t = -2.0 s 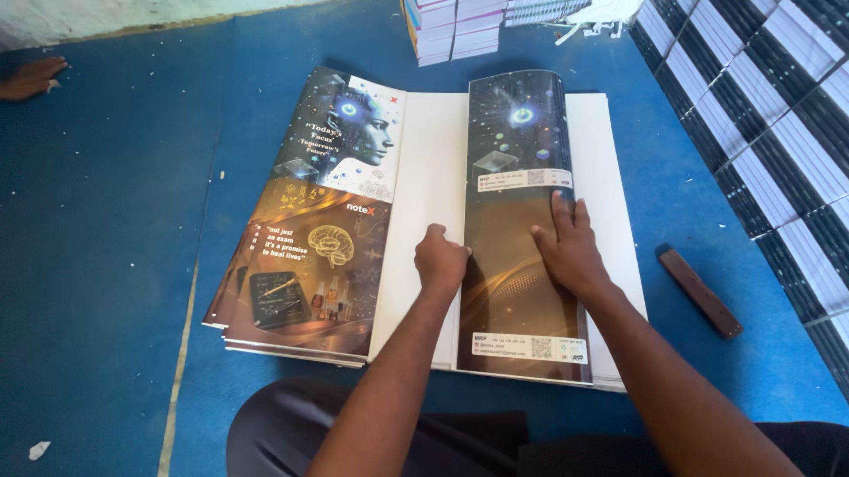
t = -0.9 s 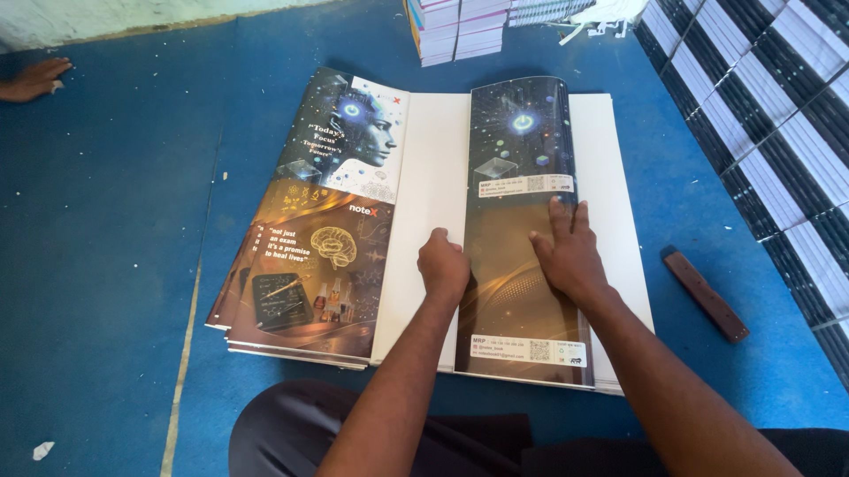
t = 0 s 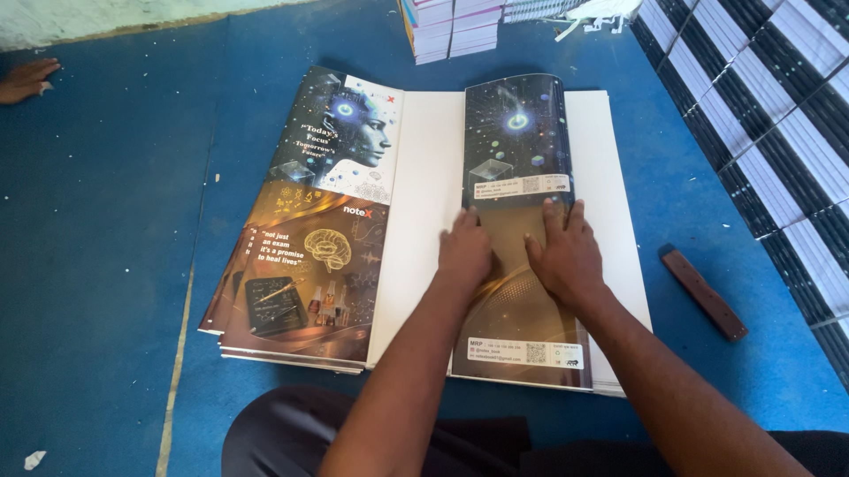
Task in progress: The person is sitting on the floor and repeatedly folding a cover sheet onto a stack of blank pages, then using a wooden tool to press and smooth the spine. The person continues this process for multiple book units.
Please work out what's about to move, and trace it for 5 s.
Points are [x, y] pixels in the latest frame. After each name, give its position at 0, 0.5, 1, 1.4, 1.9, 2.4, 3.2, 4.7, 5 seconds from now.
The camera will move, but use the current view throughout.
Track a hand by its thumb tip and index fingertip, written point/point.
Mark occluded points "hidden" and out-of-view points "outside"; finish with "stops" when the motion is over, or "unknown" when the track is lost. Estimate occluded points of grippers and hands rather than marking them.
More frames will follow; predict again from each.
brown wooden block tool: [703, 293] [703, 293] [703, 293] [703, 293] [703, 293] [700, 290] [696, 286] [583, 247] [583, 218]
left hand: [482, 247]/[484, 233] [499, 256]/[513, 211] [502, 257]/[508, 222] [495, 255]/[509, 221] [500, 242]/[509, 221] [501, 254]/[508, 221] [507, 256]/[508, 218] stops
right hand: [528, 237]/[552, 199] [516, 222]/[541, 182] [508, 224]/[540, 186] [511, 231]/[539, 189] [512, 229]/[551, 191] [578, 242]/[572, 224] [683, 288]/[693, 274] [585, 257]/[568, 231] [585, 225]/[571, 205]

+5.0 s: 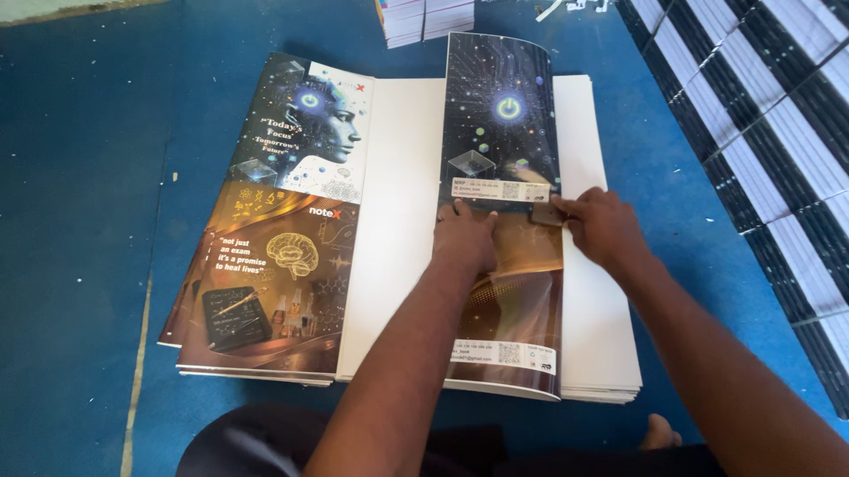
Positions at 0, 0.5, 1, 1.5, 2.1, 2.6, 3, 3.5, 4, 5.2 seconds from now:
brown wooden block tool: [568, 219] [568, 181] [567, 151] [564, 130] [560, 107] [558, 89] [560, 80] [559, 100] [558, 160] [571, 233]
right hand: [570, 222]/[555, 201] [572, 188]/[557, 170] [570, 162]/[564, 140] [564, 142]/[564, 120] [562, 121]/[564, 99] [559, 102]/[564, 83] [558, 94]/[564, 75] [558, 115]/[560, 95] [555, 173]/[555, 149] [571, 235]/[559, 213]

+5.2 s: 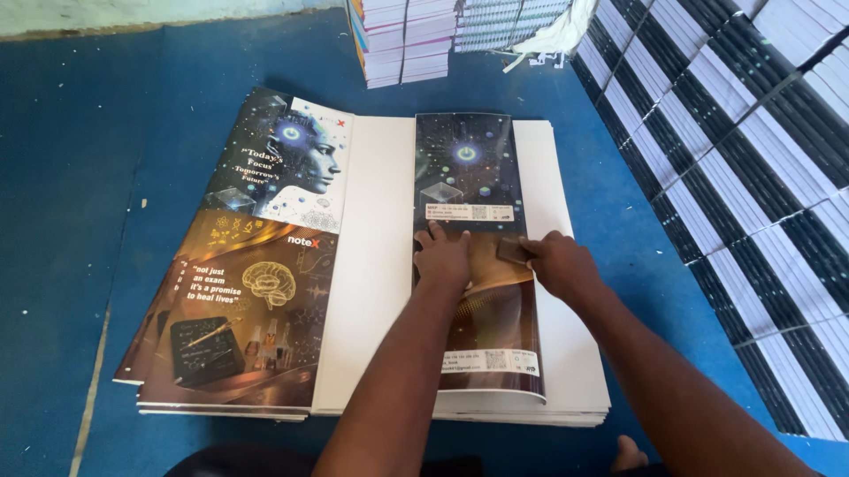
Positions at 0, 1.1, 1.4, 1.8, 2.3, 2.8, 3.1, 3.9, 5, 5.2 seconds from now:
brown wooden block tool: [532, 256] [543, 328] [544, 328] [543, 328] [544, 355] [550, 386] [549, 393] [604, 334] [642, 366] [642, 366]
left hand: [464, 272]/[467, 230] [462, 283]/[462, 235] [457, 302]/[450, 276] [466, 354]/[466, 284] [460, 344]/[463, 276] [460, 342]/[463, 275] [459, 344]/[462, 276] [460, 343]/[463, 275] [471, 314]/[465, 305] [495, 287]/[481, 285]
right hand: [533, 260]/[522, 241] [541, 329]/[529, 306] [541, 329]/[528, 305] [539, 330]/[528, 306] [543, 359]/[526, 334] [549, 385]/[535, 363] [551, 391]/[529, 365] [596, 336]/[593, 322] [526, 310]/[526, 301] [527, 314]/[517, 299]

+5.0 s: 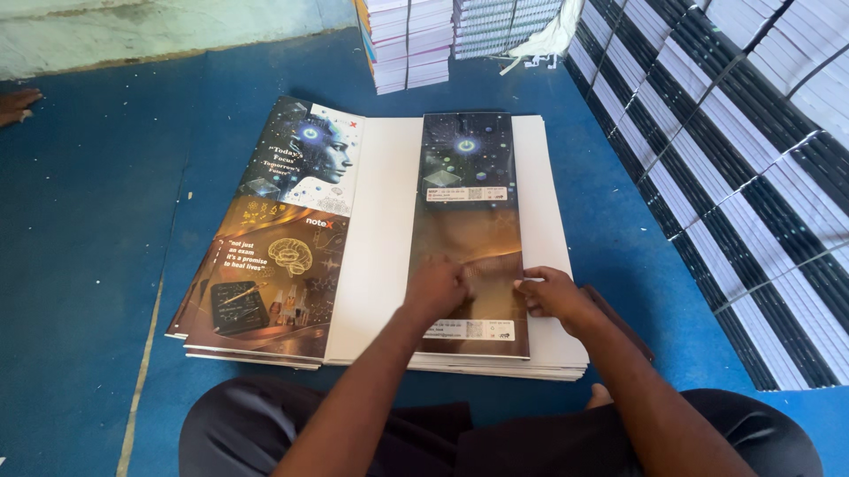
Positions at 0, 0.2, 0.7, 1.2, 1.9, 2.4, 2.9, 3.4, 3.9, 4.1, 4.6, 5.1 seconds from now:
glossy printed cover sheet: [470, 225] [463, 225] [444, 215] [396, 196] [299, 212] [282, 227] [275, 227] [286, 223] [289, 228] [280, 227] [273, 226] [231, 223]
stack of folded printed covers: [273, 225] [273, 225] [273, 225] [273, 225] [273, 225] [273, 225] [273, 225] [273, 225] [278, 231] [273, 231] [271, 229] [238, 227]
left hand: [467, 288]/[461, 281] [486, 262]/[475, 262] [493, 254]/[461, 233] [395, 218]/[387, 207] [253, 220]/[258, 199] [213, 243]/[209, 221] [247, 264]/[221, 239] [257, 270]/[208, 266] [256, 277]/[181, 273] [242, 273]/[214, 287] [229, 271]/[187, 280] [186, 283]/[145, 294]
right hand: [516, 283]/[520, 278] [516, 286]/[509, 275] [508, 301]/[492, 266] [499, 306]/[500, 276] [512, 296]/[520, 271] [544, 285]/[570, 271] [541, 288]/[572, 276] [541, 284]/[558, 254] [541, 286]/[555, 254] [544, 286]/[557, 255] [544, 284]/[557, 255] [551, 282]/[566, 253]

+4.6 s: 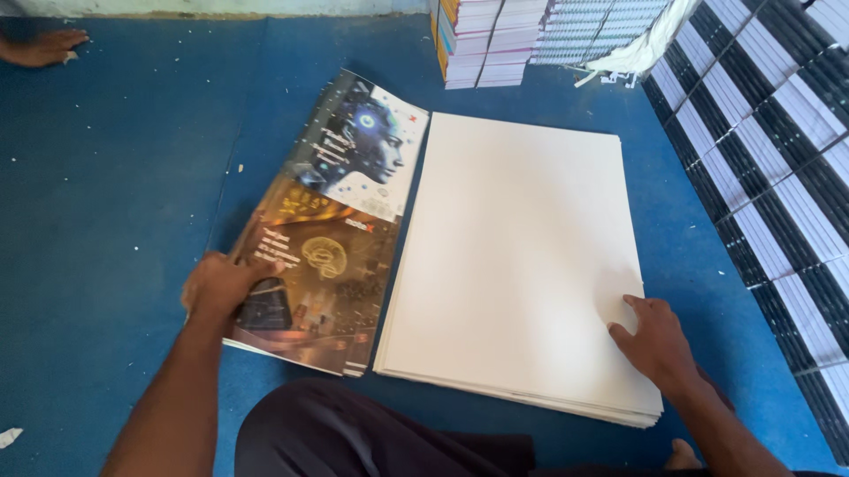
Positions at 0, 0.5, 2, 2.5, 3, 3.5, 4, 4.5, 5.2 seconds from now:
glossy printed cover sheet: [332, 225] [286, 216] [297, 225] stops
glossy printed cover sheet: [520, 256] [520, 256] [538, 243] [543, 253] [575, 254] [571, 261] [570, 259] [577, 255] [559, 236]
stack of folded printed covers: [336, 232] [297, 224] [296, 233] stops
left hand: [280, 267]/[234, 270] [233, 274]/[189, 279] [407, 276]/[392, 271] [426, 290]/[419, 276] [454, 294]/[445, 276] [462, 303]/[453, 278] [477, 307]/[467, 280] [477, 316]/[473, 299] [512, 276]/[508, 290]
right hand: [613, 327]/[629, 297] [619, 325]/[637, 295] [662, 307]/[656, 301] [667, 305]/[672, 291] [708, 300]/[705, 288] [668, 288]/[682, 271] [609, 296]/[633, 263] [586, 304]/[582, 272] [531, 306]/[531, 267]

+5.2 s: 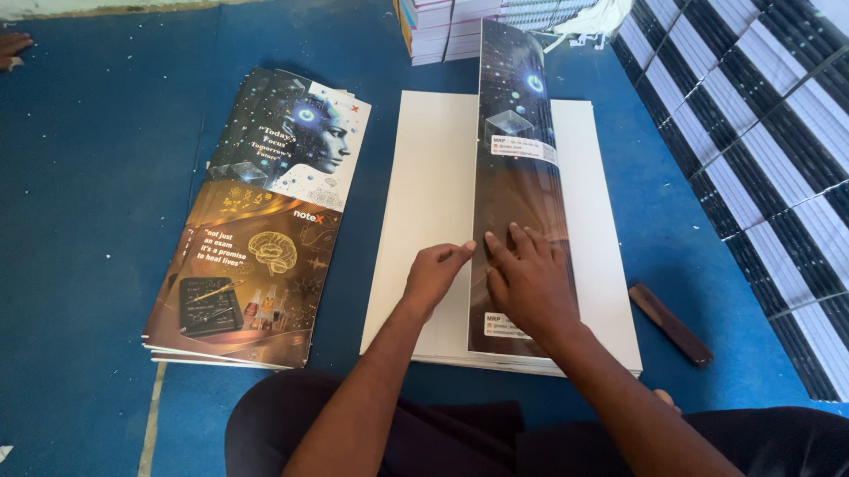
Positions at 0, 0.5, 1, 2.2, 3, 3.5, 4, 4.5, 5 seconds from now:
glossy printed cover sheet: [520, 201] [510, 198] [507, 205] [493, 215] stops
left hand: [474, 245]/[473, 260] [466, 251]/[465, 267] [460, 255]/[445, 252] [443, 265]/[425, 234] [437, 265]/[436, 228] [478, 262]/[462, 236] [473, 260]/[474, 216] [469, 268]/[471, 223] [470, 251]/[469, 227]
right hand: [493, 273]/[491, 234] [514, 223]/[527, 189] [512, 198]/[534, 161] [490, 211]/[512, 173] [486, 215]/[510, 178] [484, 218]/[507, 181] [486, 216]/[509, 185] [514, 200]/[533, 184] [615, 279]/[621, 279]

